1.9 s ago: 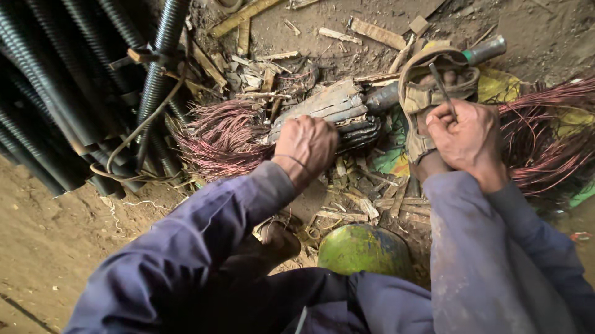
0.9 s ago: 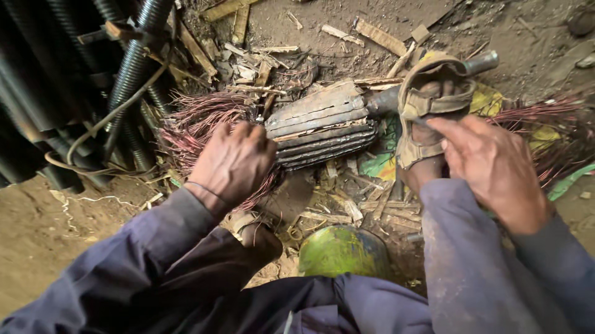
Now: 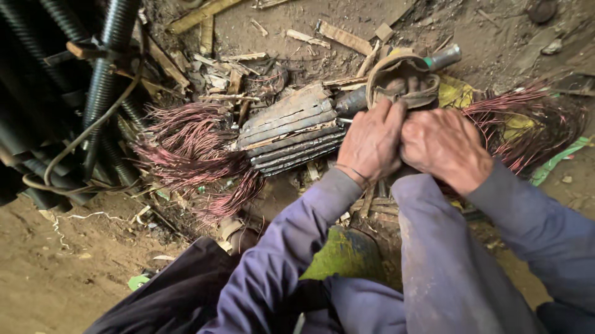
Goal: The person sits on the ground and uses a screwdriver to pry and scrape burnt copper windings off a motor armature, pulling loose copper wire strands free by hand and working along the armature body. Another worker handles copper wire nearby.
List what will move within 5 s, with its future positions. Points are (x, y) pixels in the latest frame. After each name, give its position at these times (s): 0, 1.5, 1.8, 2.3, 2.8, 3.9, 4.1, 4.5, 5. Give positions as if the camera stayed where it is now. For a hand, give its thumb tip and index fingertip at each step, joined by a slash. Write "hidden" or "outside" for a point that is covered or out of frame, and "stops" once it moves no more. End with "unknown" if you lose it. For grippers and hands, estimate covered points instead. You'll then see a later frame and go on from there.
green-handled screwdriver: (390, 128) (359, 106) (406, 110) (403, 118) (405, 119) (389, 133) (383, 132) (384, 132) (373, 145)
left hand: (398, 143)/(398, 112) (350, 142)/(348, 113) (297, 130)/(292, 122) (300, 126)/(307, 128) (148, 186)/(149, 186) (209, 164)/(194, 162) (273, 160)/(273, 151) (389, 150)/(393, 109) (358, 165)/(368, 130)
right hand: (408, 138)/(415, 140) (361, 138)/(367, 136) (410, 116)/(414, 120) (407, 125)/(410, 129) (407, 127)/(410, 127) (400, 141)/(400, 138) (393, 139)/(399, 145) (391, 144)/(397, 149) (384, 149)/(388, 151)

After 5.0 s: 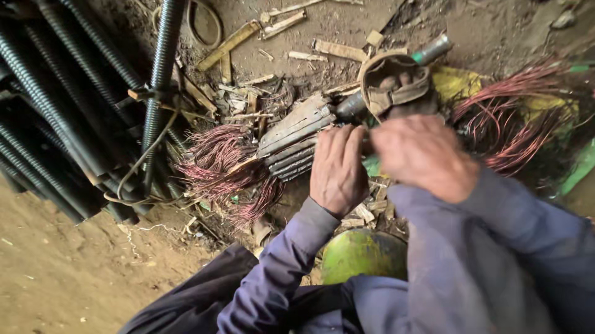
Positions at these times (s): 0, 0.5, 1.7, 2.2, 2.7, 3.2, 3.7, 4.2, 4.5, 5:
green-handled screwdriver: (368, 141) (393, 133) (307, 160) (391, 129) (391, 129) (379, 127) (379, 133) (383, 133) (387, 126) (383, 120)
left hand: (354, 160)/(356, 127) (326, 146)/(329, 127) (323, 167)/(311, 136) (346, 171)/(344, 155) (361, 172)/(359, 157) (368, 174)/(367, 162) (377, 160)/(365, 126) (383, 153)/(365, 112) (387, 154)/(374, 112) (348, 145)/(349, 119)
right hand: (381, 144)/(387, 146) (411, 148)/(401, 129) (329, 164)/(332, 158) (410, 131)/(408, 132) (405, 132)/(417, 132) (399, 142)/(402, 137) (390, 134)/(399, 139) (403, 145)/(409, 145) (399, 128)/(407, 131) (387, 120)/(389, 118)

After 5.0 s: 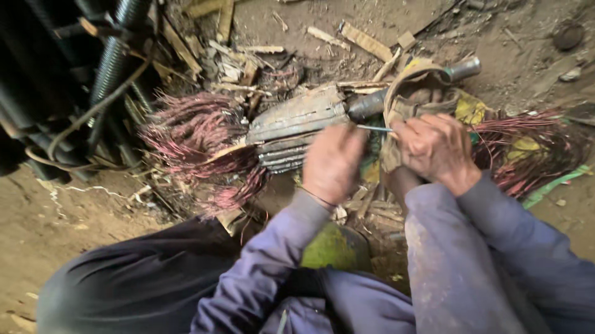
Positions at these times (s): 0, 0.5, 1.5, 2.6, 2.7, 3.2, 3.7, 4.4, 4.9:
green-handled screwdriver: (392, 131) (390, 139) (400, 145) (407, 155) (406, 155) (416, 146) stops
left hand: (356, 153)/(365, 126) (349, 131)/(350, 120) (400, 156)/(414, 120) (336, 135)/(327, 136) (327, 138)/(324, 136) (182, 180)/(177, 189) (335, 134)/(327, 141) (325, 139)/(319, 130) (326, 141)/(328, 125)
right hand: (397, 133)/(399, 130) (398, 147)/(404, 147) (409, 171)/(415, 161) (422, 174)/(415, 151) (419, 173)/(414, 152) (430, 167)/(427, 144) stops

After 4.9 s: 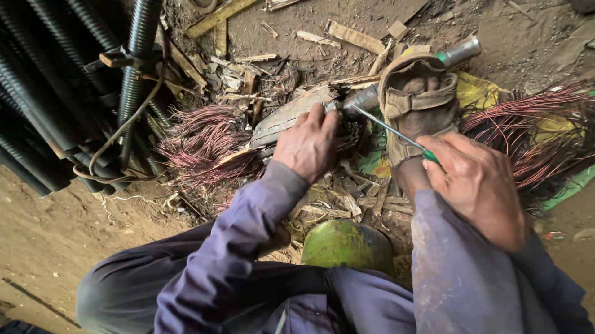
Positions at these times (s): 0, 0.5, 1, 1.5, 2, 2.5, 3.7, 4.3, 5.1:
green-handled screwdriver: (411, 143) (408, 138) (425, 136) (413, 145) (388, 145) (391, 150) (395, 142) (390, 108) (393, 100)
left hand: (326, 140)/(327, 124) (218, 173)/(219, 160) (210, 173)/(208, 165) (262, 171)/(262, 160) (264, 159)/(264, 147) (266, 164)/(265, 153) (266, 163)/(262, 153) (267, 165)/(266, 151) (267, 163)/(267, 151)
right hand: (426, 161)/(422, 139) (422, 160)/(418, 137) (438, 157)/(435, 133) (428, 167)/(424, 142) (413, 168)/(400, 144) (413, 172)/(397, 149) (421, 162)/(405, 142) (424, 115)/(395, 102) (406, 105)/(399, 89)

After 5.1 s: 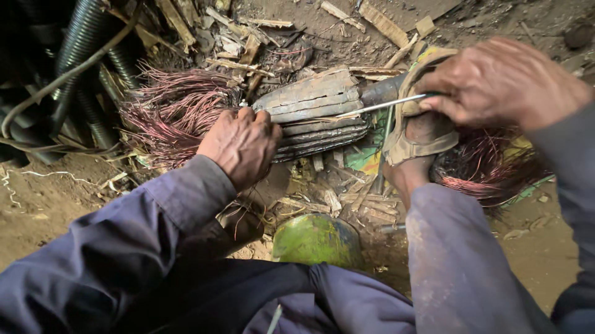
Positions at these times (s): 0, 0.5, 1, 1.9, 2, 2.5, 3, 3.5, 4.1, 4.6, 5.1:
green-handled screwdriver: (414, 97) (433, 125) (425, 122) (373, 137) (353, 135) (428, 111) (421, 106) (422, 106) (420, 104) (423, 104) (429, 121)
motor armature with copper windings: (312, 113) (314, 113) (315, 114) (315, 110) (310, 112) (304, 107) (302, 105) (303, 106) (304, 105) (303, 106) (313, 112)
left hand: (265, 148)/(264, 134) (268, 143)/(267, 135) (267, 143)/(265, 136) (285, 136)/(294, 124) (278, 126)/(293, 110) (340, 132)/(343, 123) (350, 127)/(344, 120) (355, 125)/(346, 117) (349, 129)/(353, 114) (346, 120)/(347, 99) (319, 115)/(319, 105)
right hand: (429, 104)/(419, 87) (442, 135)/(446, 124) (434, 130)/(436, 122) (368, 130)/(380, 136) (365, 137)/(373, 141) (436, 111)/(437, 124) (429, 111)/(431, 121) (432, 111)/(432, 120) (430, 110)/(430, 117) (432, 110)/(430, 119) (431, 124)/(433, 126)

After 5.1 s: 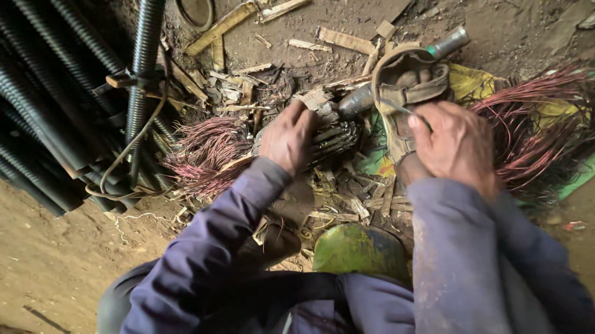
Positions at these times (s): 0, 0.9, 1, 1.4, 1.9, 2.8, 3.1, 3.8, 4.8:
green-handled screwdriver: (412, 114) (380, 117) (380, 117) (404, 113) (387, 111) (412, 118) (401, 117) (368, 108) (327, 123)
left hand: (309, 132)/(309, 123) (407, 141)/(402, 89) (404, 141)/(402, 92) (415, 138)/(419, 93) (394, 129)/(388, 88) (420, 145)/(423, 105) (412, 142)/(413, 102) (373, 124)/(365, 88) (270, 160)/(236, 150)
right hand: (413, 117)/(420, 118) (399, 110)/(406, 104) (403, 119)/(408, 111) (417, 112)/(436, 116) (395, 115)/(400, 110) (453, 122)/(465, 125) (428, 121)/(439, 115) (391, 110)/(397, 100) (329, 127)/(335, 128)

